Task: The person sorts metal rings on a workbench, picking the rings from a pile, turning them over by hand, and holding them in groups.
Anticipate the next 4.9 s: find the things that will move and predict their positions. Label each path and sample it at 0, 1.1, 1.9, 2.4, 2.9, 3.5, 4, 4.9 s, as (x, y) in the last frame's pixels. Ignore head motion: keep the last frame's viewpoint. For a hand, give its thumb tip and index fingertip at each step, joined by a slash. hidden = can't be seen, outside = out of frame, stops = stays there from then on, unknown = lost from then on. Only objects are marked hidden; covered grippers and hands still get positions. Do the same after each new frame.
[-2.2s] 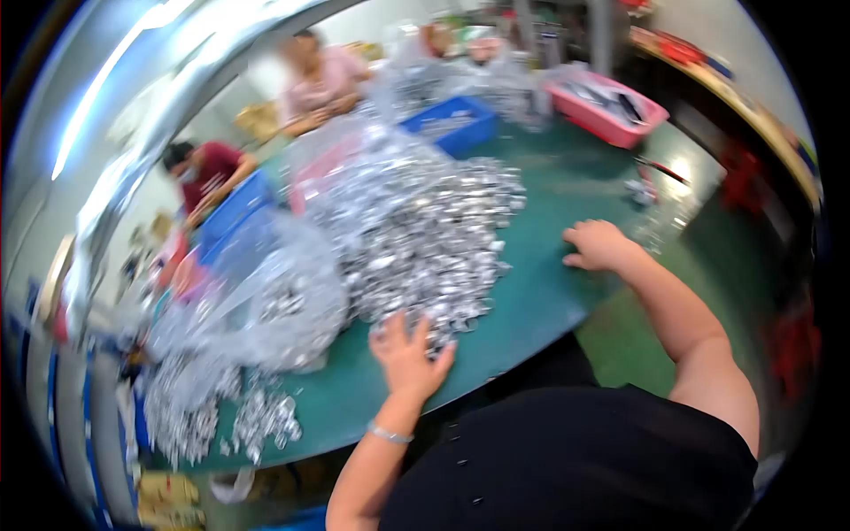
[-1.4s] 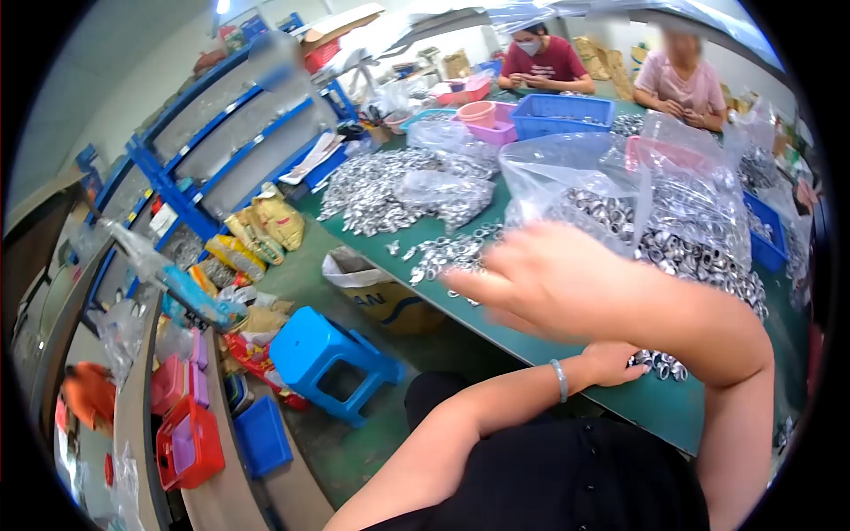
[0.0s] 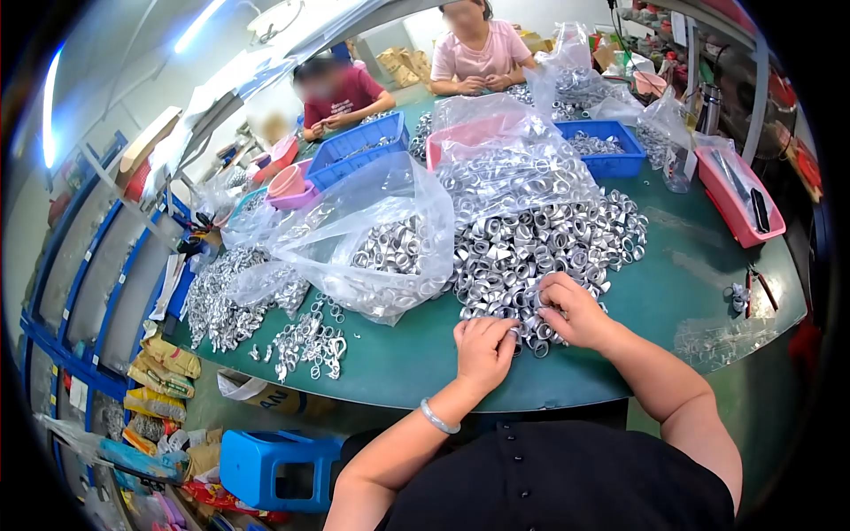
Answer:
silver metal ring: hidden (518, 310) (527, 326) (522, 319) (520, 321) (526, 314) (527, 297) (529, 297)
silver metal ring: hidden (539, 314) (545, 321) (536, 314) (538, 314) (540, 311) (547, 294) (550, 298)
left hand: (512, 334)/(517, 324) (520, 308)/(526, 303) (527, 327)/(529, 333) (518, 314)/(528, 303) (526, 319)/(526, 316) (522, 313)/(527, 308) (522, 305)/(529, 288) (517, 298)/(529, 282)
right hand: (543, 313)/(547, 304) (545, 321)/(539, 318) (543, 330)/(546, 323) (545, 324)/(539, 324) (543, 325)/(537, 306) (544, 323)/(538, 305) (550, 306)/(546, 290) (553, 310)/(549, 286)

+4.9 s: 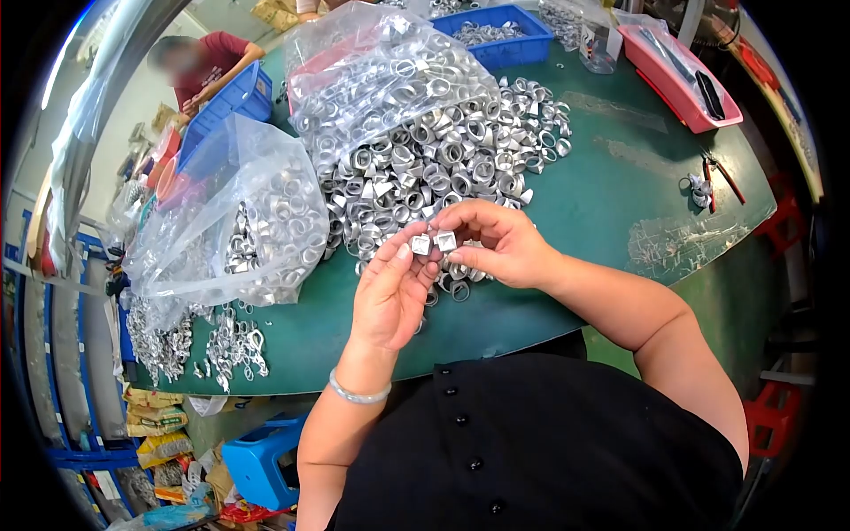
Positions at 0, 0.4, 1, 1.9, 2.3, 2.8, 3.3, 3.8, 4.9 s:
silver metal ring: (420, 244) (411, 248) (411, 249) (428, 298) hidden hidden hidden hidden hidden
silver metal ring: (446, 240) (448, 228) (444, 233) (439, 281) hidden hidden hidden hidden hidden
left hand: (404, 250)/(417, 224) (409, 258)/(399, 215) (422, 264)/(373, 208) (402, 248)/(442, 252) (438, 276)/(434, 266) (465, 280)/(460, 275) (426, 251)/(434, 254) (425, 253)/(442, 256) (472, 282)/(469, 272)
right hand: (457, 255)/(441, 226) (457, 240)/(444, 214) (462, 234)/(437, 212) (440, 255)/(412, 234) (481, 280)/(466, 263) (477, 263)/(474, 254) (474, 243)/(466, 236) (476, 242)/(469, 238) (510, 274)/(507, 268)

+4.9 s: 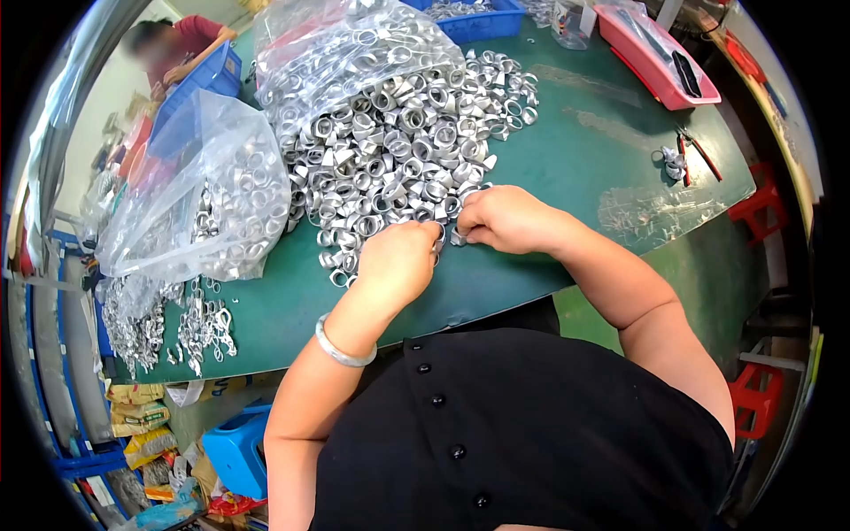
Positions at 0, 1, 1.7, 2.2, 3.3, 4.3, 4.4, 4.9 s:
silver metal ring: (437, 239) (423, 214) hidden hidden hidden hidden hidden hidden
silver metal ring: (458, 235) (445, 206) hidden hidden hidden hidden hidden hidden
handful of silver metal rings: hidden (401, 265) (408, 261) (391, 269) (401, 281) (414, 285) stops
left hand: (434, 248)/(432, 238) (409, 225)/(417, 219) (387, 219)/(405, 238) (375, 241)/(390, 229) (379, 247)/(412, 248) (399, 257)/(419, 248) (401, 259)/(418, 247) (390, 265)/(410, 250)
right hand: (473, 239)/(470, 234) (461, 206)/(454, 206) (454, 195)/(446, 189) (438, 224)/(443, 211) (448, 225)/(446, 214) (443, 252)/(439, 246) (445, 251)/(439, 245) (435, 259)/(424, 252)

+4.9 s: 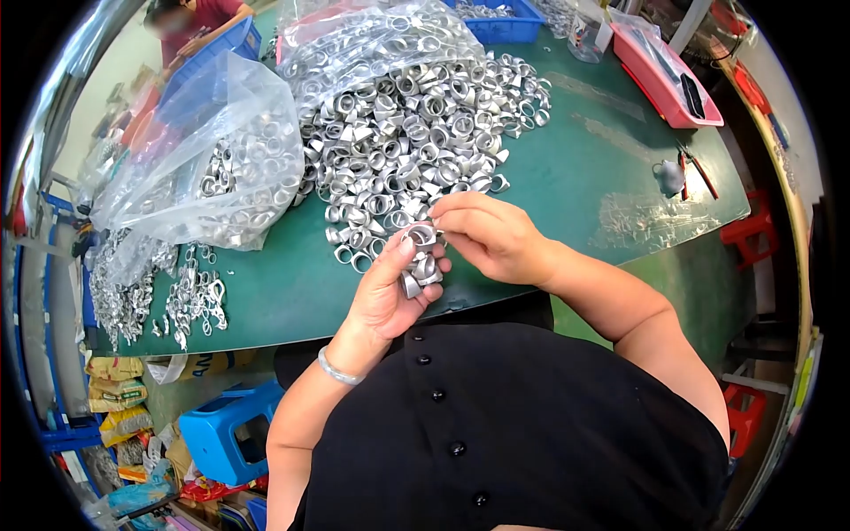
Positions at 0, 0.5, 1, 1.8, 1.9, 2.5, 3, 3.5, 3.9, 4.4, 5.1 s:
clear plastic bag of metal rings: (219, 159) (219, 159) (219, 159) (219, 159) (219, 159) (219, 159) (213, 160) (225, 155) (236, 155) stops
handful of silver metal rings: (421, 263) (228, 195) hidden hidden hidden hidden hidden hidden hidden hidden hidden
left hand: (406, 238)/(424, 228) (192, 160)/(225, 155) (170, 190)/(161, 175) (426, 276)/(404, 218) (422, 279)/(404, 223) (348, 256)/(333, 214) (261, 166)/(207, 116) (189, 110)/(178, 128) (202, 110)/(192, 126) (199, 114)/(188, 131) (184, 138)/(169, 136)
right hand: (450, 236)/(443, 226) (477, 219)/(472, 210) (508, 217)/(508, 208) (458, 224)/(444, 176) (460, 237)/(444, 197) (531, 252)/(536, 217) (534, 248)/(543, 218) (536, 251)/(546, 224) (542, 249)/(551, 225) (540, 249)/(550, 226) (538, 249)/(544, 227)

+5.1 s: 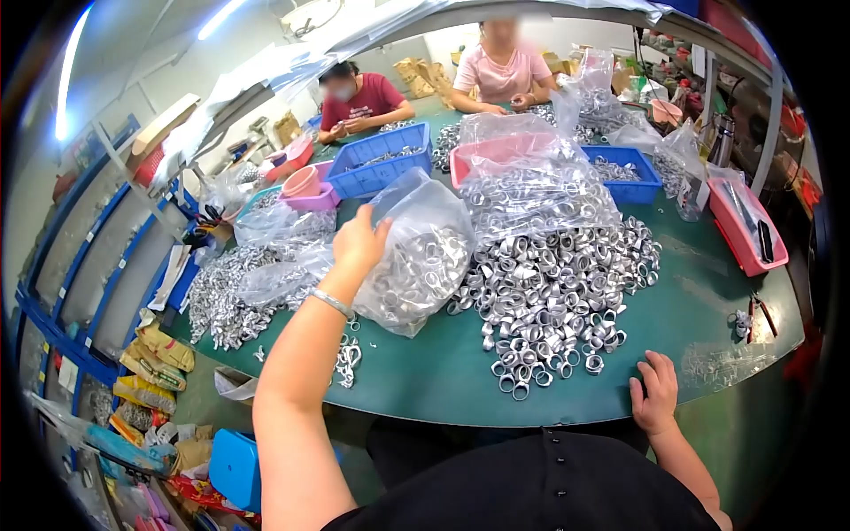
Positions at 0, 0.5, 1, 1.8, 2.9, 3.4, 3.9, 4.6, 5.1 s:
clear plastic bag of metal rings: (414, 255) (418, 257) (395, 245) stops
left hand: (384, 221)/(366, 210) (399, 225)/(399, 210) (454, 289)/(456, 258) (531, 391)/(531, 341) (543, 387)/(535, 337) (566, 386)/(562, 337) (561, 392)/(576, 355) (554, 400)/(563, 371) (555, 399)/(562, 373)
right hand: (634, 383)/(642, 366) (638, 386)/(645, 368) (634, 392)/(641, 375) (628, 388)/(638, 364) (604, 363)/(600, 345) (594, 374)/(599, 353) (609, 366)/(610, 352) (646, 359)/(649, 339) (649, 355)/(650, 337)

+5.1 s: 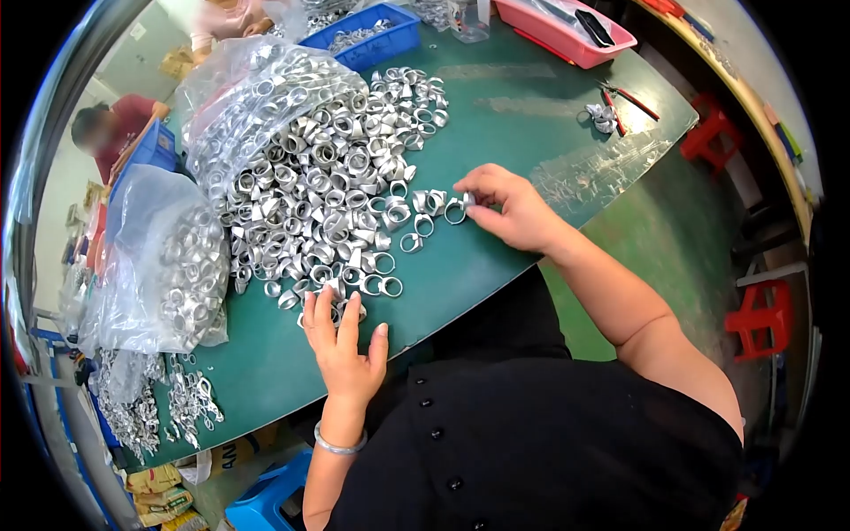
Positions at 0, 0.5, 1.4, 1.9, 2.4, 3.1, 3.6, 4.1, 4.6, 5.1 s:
silver metal ring: (470, 202) (476, 195) (471, 200) (462, 246) (430, 301) stops
silver metal ring: (412, 243) (412, 243) (412, 243) (412, 243) (412, 243) (412, 243) (410, 241) (413, 280) (419, 291) (415, 287)
silver metal ring: hidden hidden hidden hidden hidden hidden hidden (426, 214) (427, 213) (452, 208)
right hand: (472, 210)/(460, 189) (491, 196)/(465, 179) (469, 200)/(470, 191) (472, 245)/(443, 208) (446, 231)/(420, 205) (434, 216)/(434, 196) (419, 241)/(407, 237) (432, 284)/(423, 274) (439, 215)/(438, 202) (451, 203)/(435, 207)

